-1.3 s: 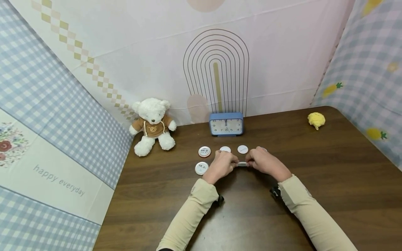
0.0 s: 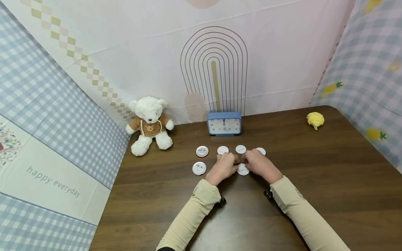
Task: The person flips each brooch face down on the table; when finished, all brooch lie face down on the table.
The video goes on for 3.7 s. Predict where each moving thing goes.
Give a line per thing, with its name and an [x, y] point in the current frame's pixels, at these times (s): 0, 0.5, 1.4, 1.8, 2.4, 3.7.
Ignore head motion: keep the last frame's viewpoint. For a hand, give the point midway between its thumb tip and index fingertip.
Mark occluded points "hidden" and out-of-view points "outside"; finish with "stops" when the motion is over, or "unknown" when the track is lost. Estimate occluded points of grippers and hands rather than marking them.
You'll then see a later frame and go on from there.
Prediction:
left hand: [238, 166] [236, 164] [257, 167] [261, 169] [259, 170] [256, 168]
right hand: [249, 163] [247, 161] [266, 167] [266, 169] [268, 172] [269, 165]

